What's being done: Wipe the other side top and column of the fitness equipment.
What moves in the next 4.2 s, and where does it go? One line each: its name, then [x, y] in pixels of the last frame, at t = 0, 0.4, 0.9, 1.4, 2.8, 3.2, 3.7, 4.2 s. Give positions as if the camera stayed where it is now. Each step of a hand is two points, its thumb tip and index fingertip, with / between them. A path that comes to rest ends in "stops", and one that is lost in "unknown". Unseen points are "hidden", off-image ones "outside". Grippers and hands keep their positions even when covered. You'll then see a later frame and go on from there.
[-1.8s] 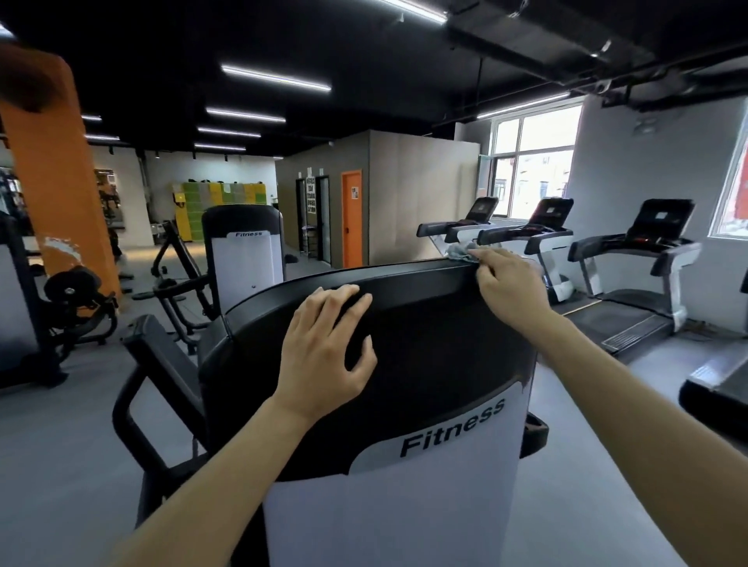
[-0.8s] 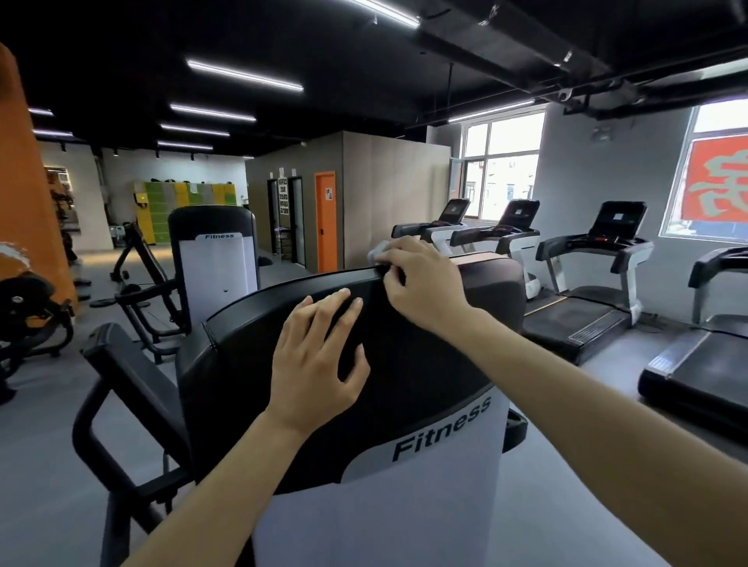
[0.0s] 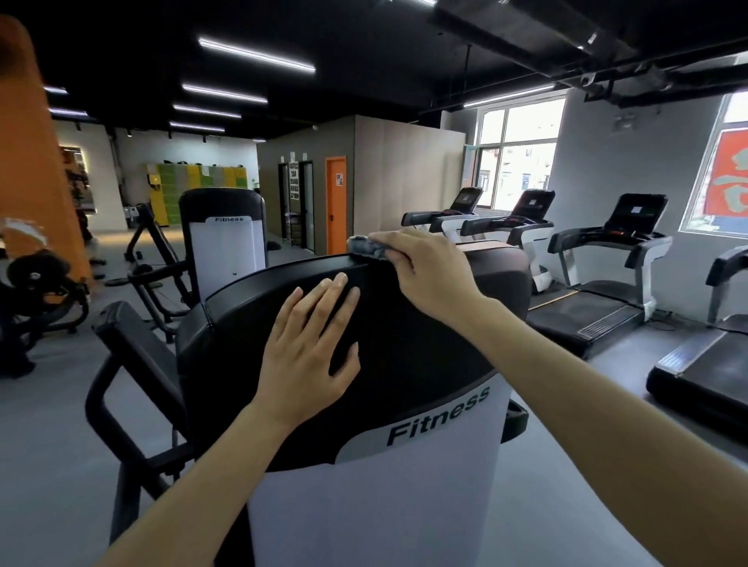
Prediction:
small grey cleaning cloth: [367, 247] [422, 240] [395, 241] [284, 254] [170, 292] [193, 279] [177, 301] [190, 375]
left hand: [352, 338]/[348, 285] [340, 349]/[340, 294] [334, 337]/[336, 294] [254, 348]/[256, 309] [170, 397]/[178, 347] [164, 406]/[173, 352] [155, 413]/[159, 349] [154, 421]/[165, 355]
right hand: [392, 247]/[371, 230] [438, 243]/[426, 237] [416, 244]/[398, 233] [298, 256]/[289, 246] [181, 305]/[173, 296] [199, 282]/[195, 272] [192, 319]/[188, 309] [203, 395]/[195, 382]

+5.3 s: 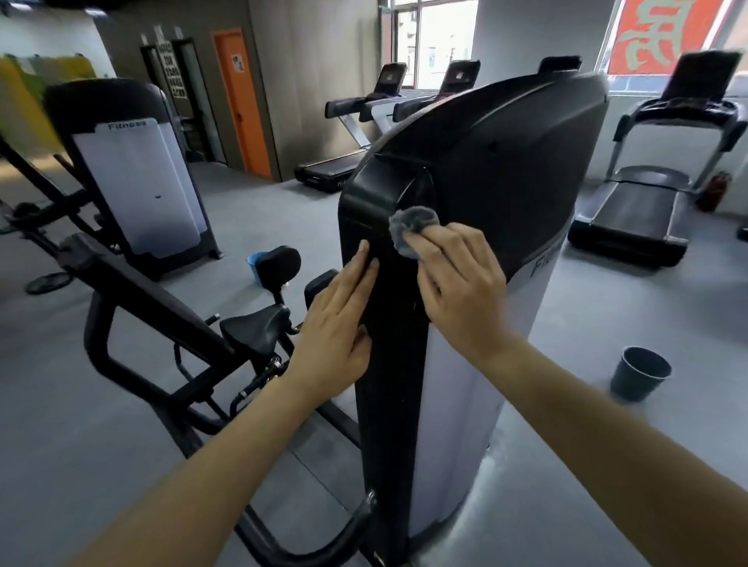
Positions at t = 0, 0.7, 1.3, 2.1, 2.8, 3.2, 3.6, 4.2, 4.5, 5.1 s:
small grey cleaning cloth: [413, 229] [417, 248] [413, 253] [423, 281] [405, 313] [401, 392] [399, 389] [403, 388] [397, 410] [398, 433]
left hand: [358, 330]/[373, 259] [366, 324]/[367, 263] [369, 337]/[369, 281] [363, 360]/[371, 316] [369, 370]/[376, 341] [372, 389]/[375, 352] [361, 384]/[374, 349] [363, 389]/[373, 351] [367, 397]/[379, 363] [377, 398]/[380, 375]
right hand: [434, 245]/[418, 226] [436, 262]/[419, 249] [429, 264]/[417, 251] [435, 300]/[425, 282] [421, 326]/[407, 312] [415, 397]/[402, 390] [406, 401]/[398, 386] [410, 394]/[404, 386] [409, 416]/[398, 408] [409, 442]/[398, 430]

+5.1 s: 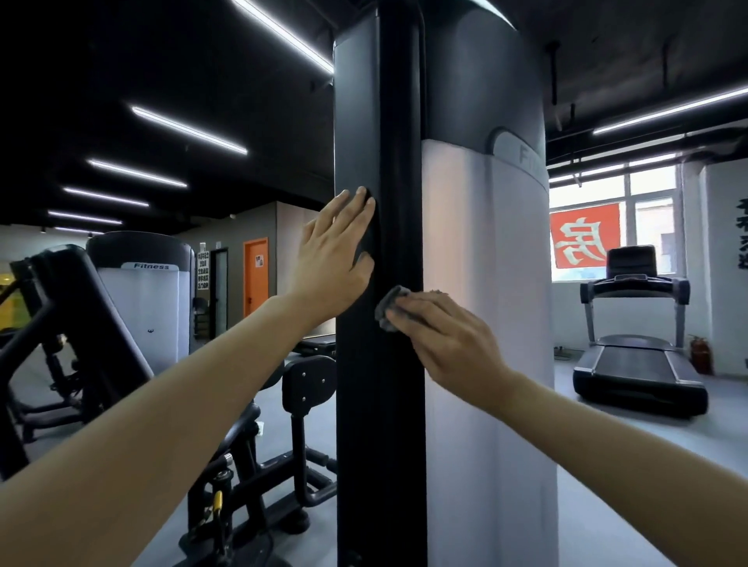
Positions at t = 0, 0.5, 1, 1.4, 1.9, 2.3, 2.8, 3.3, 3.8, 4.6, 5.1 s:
small grey cleaning cloth: [394, 307] [398, 312] [401, 298] [395, 350] [402, 440] [396, 363] [398, 433] [399, 543] outside outside outside
left hand: [364, 252]/[367, 196] [364, 315]/[370, 264] [387, 410]/[365, 345] [398, 476]/[364, 399] [407, 546]/[368, 464] [407, 560]/[369, 486] outside/[369, 512] outside/[368, 555] outside outside outside
right hand: [411, 322]/[393, 306] [417, 321]/[402, 312] [413, 313]/[400, 297] [413, 355]/[398, 345] [416, 447]/[402, 440] [415, 374]/[401, 367] [419, 441]/[405, 433] [415, 554]/[401, 539] outside outside outside

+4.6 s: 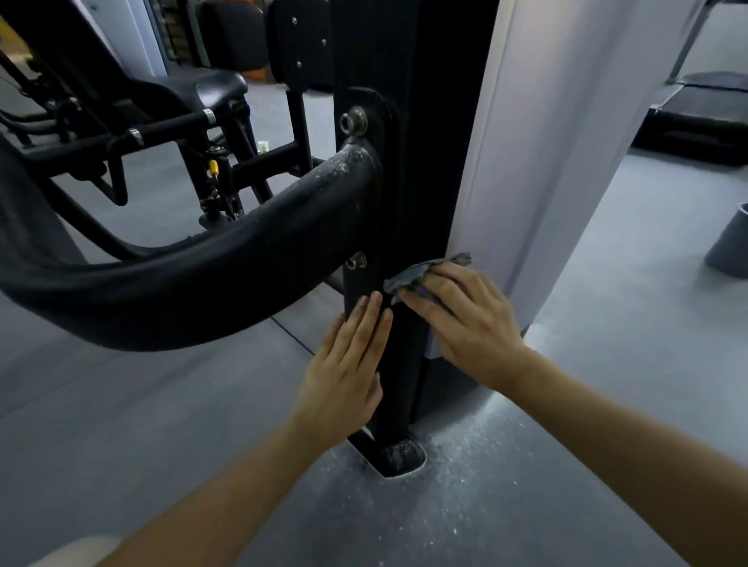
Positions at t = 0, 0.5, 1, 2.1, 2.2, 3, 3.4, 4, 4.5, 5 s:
small grey cleaning cloth: [411, 278] [404, 290] [388, 377] [388, 413] [384, 426] [395, 444] [383, 448] [391, 452] [397, 448] [414, 435]
left hand: [375, 371]/[380, 307] [372, 369]/[373, 319] [351, 408]/[359, 361] [348, 438]/[367, 395] [342, 441]/[366, 399] [338, 463]/[361, 420] [348, 488]/[365, 435] [349, 488]/[370, 438] [351, 493]/[374, 442] [352, 498]/[373, 439]
right hand: [436, 292]/[411, 279] [422, 298]/[407, 286] [411, 383]/[395, 375] [413, 413]/[395, 410] [406, 433]/[391, 428] [410, 455]/[398, 443] [392, 476]/[389, 447] [397, 471]/[394, 453] [401, 462]/[397, 447] [411, 445]/[411, 438]

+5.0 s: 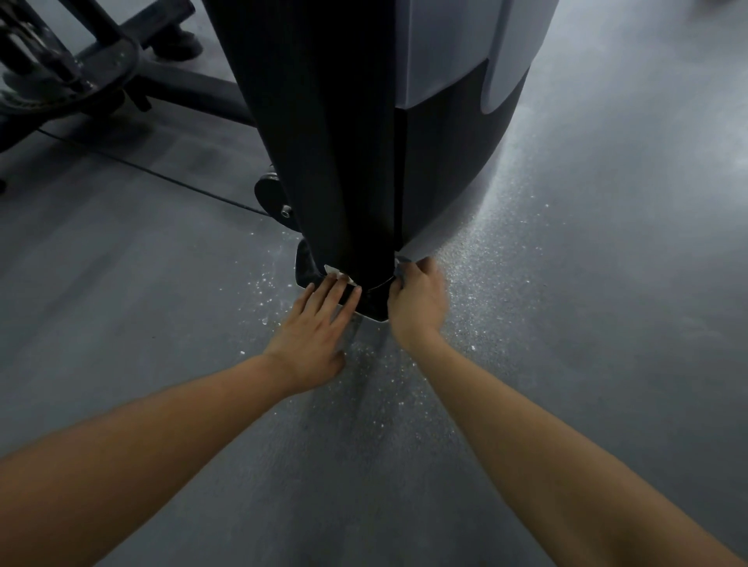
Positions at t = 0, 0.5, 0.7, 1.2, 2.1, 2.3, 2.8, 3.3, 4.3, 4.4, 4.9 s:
small grey cleaning cloth: [403, 265] [400, 260] [400, 261] [393, 278] [381, 309] [384, 304] [343, 309] [319, 301] [336, 307] [323, 299] [293, 280]
left hand: [349, 353]/[354, 283] [340, 348]/[350, 287] [337, 347]/[349, 287] [330, 344]/[345, 286] [331, 345]/[342, 289] [327, 345]/[333, 294] [322, 332]/[302, 278] [309, 376]/[289, 291] [306, 380]/[278, 291] stops
right hand: [403, 277]/[401, 270] [395, 299]/[398, 275] [396, 303]/[394, 277] [362, 334]/[352, 307] [400, 296]/[397, 286] [398, 305]/[398, 292] [367, 322]/[342, 302] [348, 307]/[318, 289] [372, 309]/[359, 300] [358, 308]/[342, 294] [318, 299]/[309, 283]

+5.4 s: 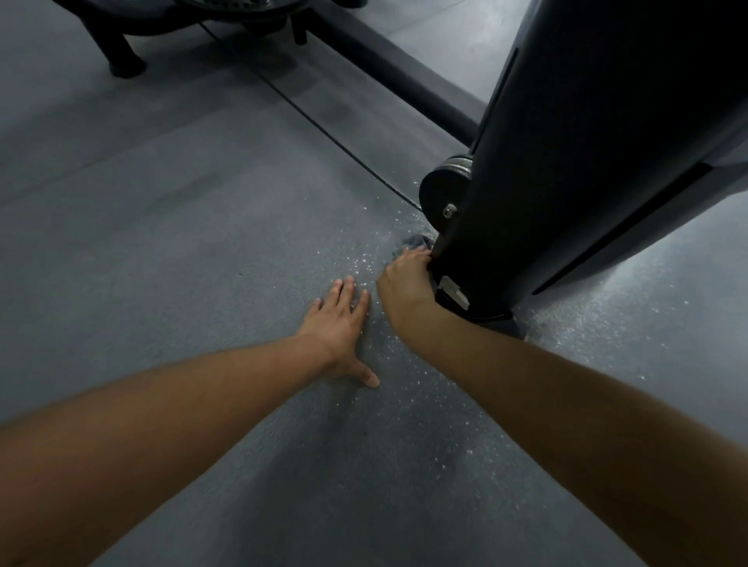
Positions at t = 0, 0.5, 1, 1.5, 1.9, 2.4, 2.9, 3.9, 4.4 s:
small grey cleaning cloth: [415, 244] [425, 258] [431, 244] [424, 251] [419, 257] [405, 269] [442, 325] [518, 218] [569, 160]
left hand: [379, 382]/[365, 282] [379, 381]/[360, 286] [379, 381]/[358, 290] [378, 380]/[358, 289] [378, 379]/[359, 289] [381, 379]/[375, 291] [400, 354]/[408, 280] [477, 268]/[477, 163] [545, 314]/[532, 159]
right hand: [396, 281]/[402, 247] [399, 271]/[410, 241] [403, 275]/[416, 253] [403, 265]/[411, 256] [395, 301]/[401, 266] [410, 312]/[398, 266] [465, 337]/[436, 310] [564, 244]/[533, 197] [606, 219]/[567, 157]

